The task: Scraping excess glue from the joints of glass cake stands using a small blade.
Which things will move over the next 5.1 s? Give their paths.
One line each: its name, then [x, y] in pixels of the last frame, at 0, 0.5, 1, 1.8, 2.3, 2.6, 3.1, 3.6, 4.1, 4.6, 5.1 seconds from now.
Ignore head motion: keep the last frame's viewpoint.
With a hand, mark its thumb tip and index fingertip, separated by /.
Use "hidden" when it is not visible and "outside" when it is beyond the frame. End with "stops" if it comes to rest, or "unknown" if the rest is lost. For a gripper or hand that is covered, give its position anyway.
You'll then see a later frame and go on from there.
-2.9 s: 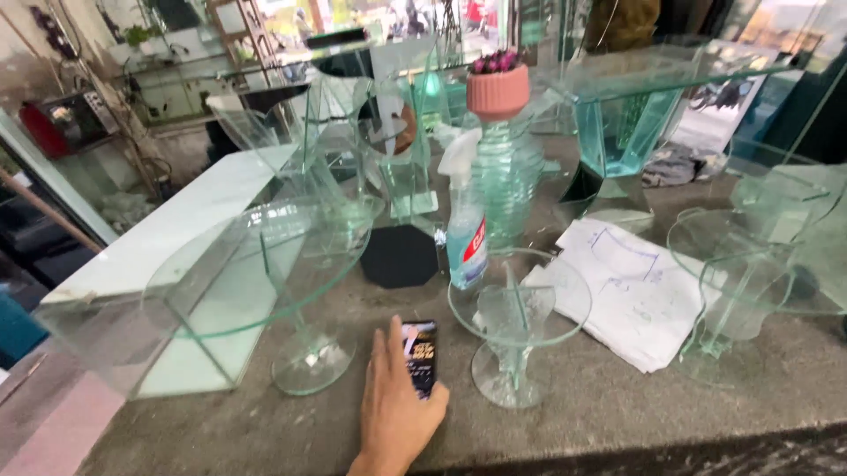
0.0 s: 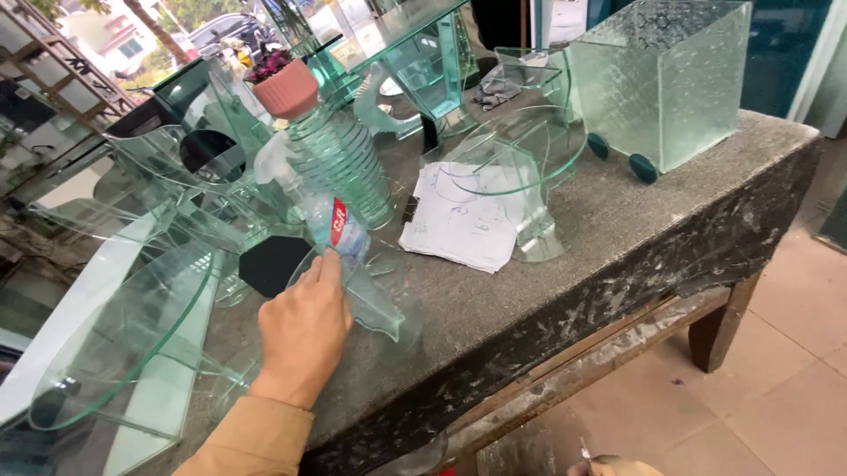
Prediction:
small glass cake stand: [371, 301] [355, 315] [391, 309] [390, 317] [388, 308] [387, 307] [380, 307] stops
metal utility knife: hidden hidden hidden [454, 361] [441, 334] [433, 335] [443, 339] [438, 340] [449, 340] stops
left hand: [328, 294]/[329, 265] [322, 343]/[326, 330] [363, 346]/[355, 337] [354, 354]/[349, 325] [381, 370]/[374, 366] [380, 371]/[371, 364] [377, 370]/[371, 368] [381, 372]/[376, 365] [380, 372]/[375, 364] [380, 371]/[376, 361] [383, 372]/[379, 358]

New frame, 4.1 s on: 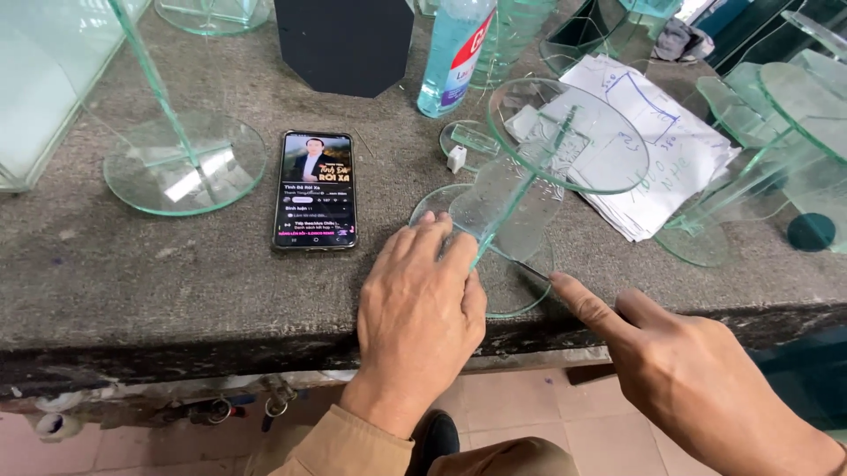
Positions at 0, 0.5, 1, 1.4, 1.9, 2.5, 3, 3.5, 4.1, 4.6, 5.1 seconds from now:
metal utility knife: [547, 282] [546, 277] [540, 279] [568, 278] [536, 267] [533, 274] [560, 435] [493, 462] [515, 465] [517, 470] [550, 444]
left hand: [467, 277]/[466, 262] [468, 275]/[467, 259] [467, 278]/[469, 256] [469, 279]/[468, 262] [474, 280]/[466, 275] [471, 285]/[466, 272] [466, 376]/[449, 333] outside/[521, 472] outside/[524, 467] outside/[526, 468] [543, 456]/[535, 435]
right hand: [626, 341]/[558, 274] [617, 337]/[553, 269] [614, 341]/[549, 271] [645, 342]/[580, 273] [621, 327]/[545, 258] [622, 338]/[539, 263] [582, 440]/[548, 421] outside outside outside [556, 467]/[559, 447]

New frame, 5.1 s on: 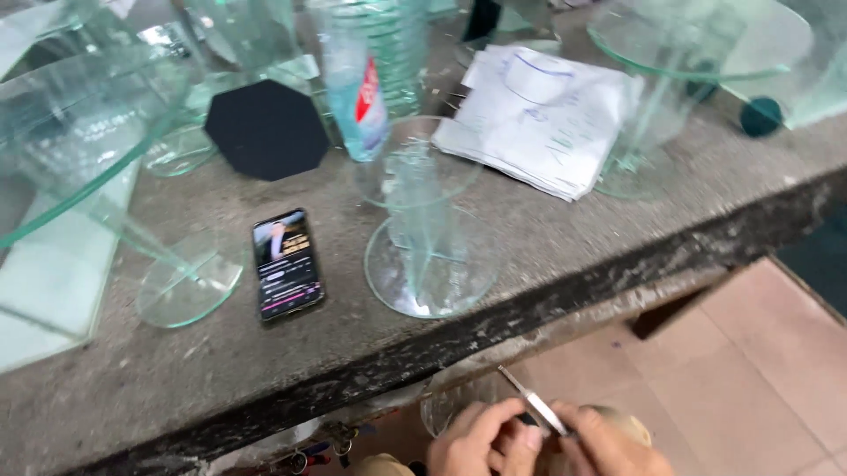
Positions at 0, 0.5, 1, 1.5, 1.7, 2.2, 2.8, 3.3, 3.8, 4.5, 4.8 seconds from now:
metal utility knife: [539, 407] [472, 257] [475, 259] [494, 260] [483, 258] [476, 288] [467, 294] [487, 296] [471, 287] [489, 288] [460, 286]
left hand: [524, 419]/[521, 402] [420, 293]/[377, 199] [411, 288]/[381, 199] [412, 288]/[380, 202] [413, 289]/[385, 204] [433, 298]/[391, 218] [438, 310]/[390, 227] [439, 308]/[396, 239] stops
right hand: [554, 426]/[555, 407] [569, 288]/[484, 246] [554, 280]/[473, 249] [573, 277]/[493, 251] [564, 283]/[481, 250] [502, 357]/[475, 277] [483, 341]/[467, 285] [509, 343]/[491, 290] [493, 327]/[476, 282] [514, 328]/[496, 284] [477, 323]/[463, 278]

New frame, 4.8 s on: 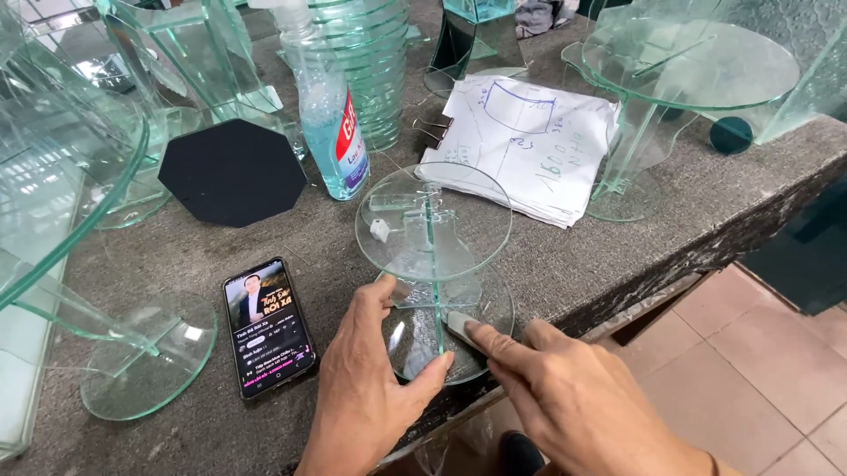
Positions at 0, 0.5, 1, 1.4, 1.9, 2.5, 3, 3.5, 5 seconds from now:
small glass cake stand: [435, 274] [436, 273] [435, 274] [428, 268] [416, 266] [426, 272] [422, 269] [425, 268] [442, 262]
metal utility knife: [471, 331] [470, 327] [471, 327] [602, 339] [527, 290] [480, 296] [471, 297] [478, 300] [570, 335]
left hand: [450, 360]/[395, 282] [450, 359]/[395, 282] [450, 361]/[397, 285] [423, 345]/[391, 260] [404, 318]/[428, 294] [404, 312]/[428, 294] [418, 293]/[427, 288] [417, 296]/[425, 289] [425, 295]/[394, 252]
right hand: [496, 372]/[472, 321] [499, 367]/[473, 318] [501, 374]/[473, 325] [630, 361]/[591, 338] [545, 300]/[546, 299] [496, 293]/[515, 297] [505, 314]/[476, 283] [508, 321]/[484, 290] [583, 357]/[572, 349]

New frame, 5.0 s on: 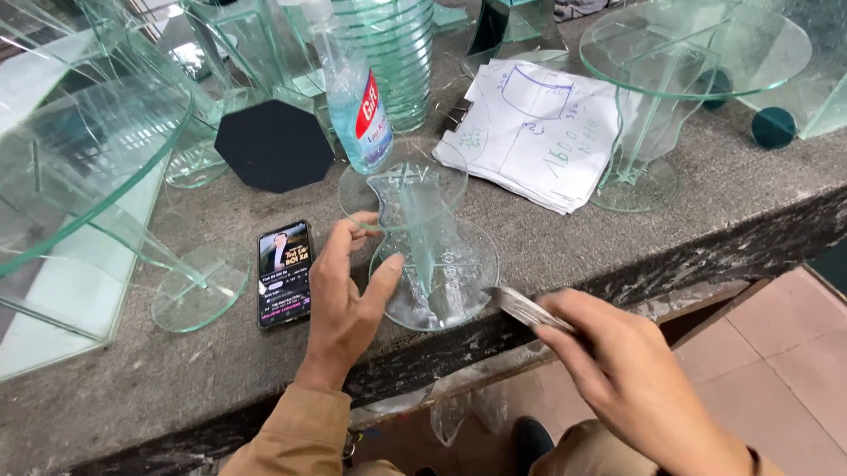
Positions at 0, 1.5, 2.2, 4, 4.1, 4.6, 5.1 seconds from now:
metal utility knife: [532, 312] [566, 384] [491, 466] hidden [560, 378] [468, 277] [462, 295]
left hand: [399, 260]/[381, 222] [386, 315]/[361, 287] [496, 471]/[517, 456] [477, 424]/[480, 411] [397, 350]/[382, 322] [418, 259]/[381, 210] [419, 256]/[391, 224]
right hand: [539, 332]/[534, 325] [581, 410]/[571, 410] unknown

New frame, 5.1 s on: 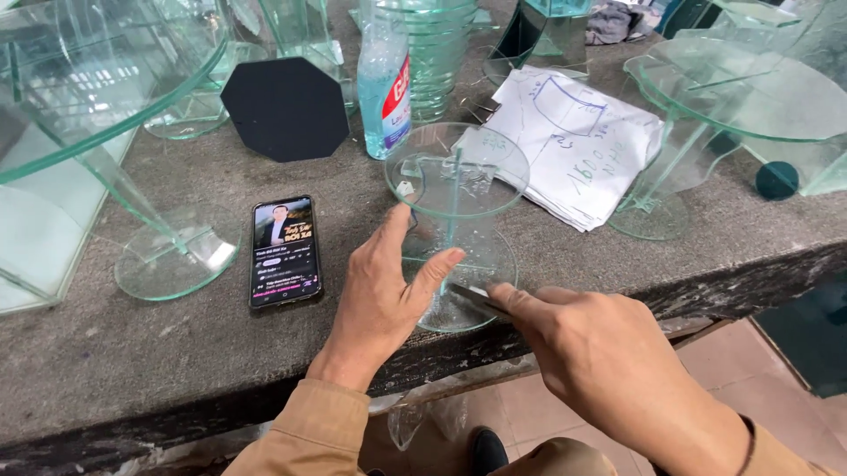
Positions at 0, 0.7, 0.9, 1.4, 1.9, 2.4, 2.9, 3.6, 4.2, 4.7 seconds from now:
metal utility knife: [484, 300] [488, 278] [480, 298] [523, 288] [496, 271] [482, 273] [499, 275] [497, 271] [557, 293] hidden
left hand: [457, 253]/[424, 213] [459, 252]/[431, 227] [459, 252]/[429, 211] [462, 259]/[415, 190] [453, 259]/[409, 197] [451, 258]/[416, 198] [451, 261]/[433, 233] [460, 267]/[428, 238] [456, 270]/[416, 208] [471, 438]/[469, 410]
right hand: [543, 333]/[498, 285] [537, 314]/[498, 266] [545, 344]/[494, 286] [571, 325]/[538, 283] [547, 283]/[519, 260] [548, 292]/[482, 256] [584, 315]/[504, 257] [552, 285]/[539, 286] [584, 320]/[605, 329] unknown

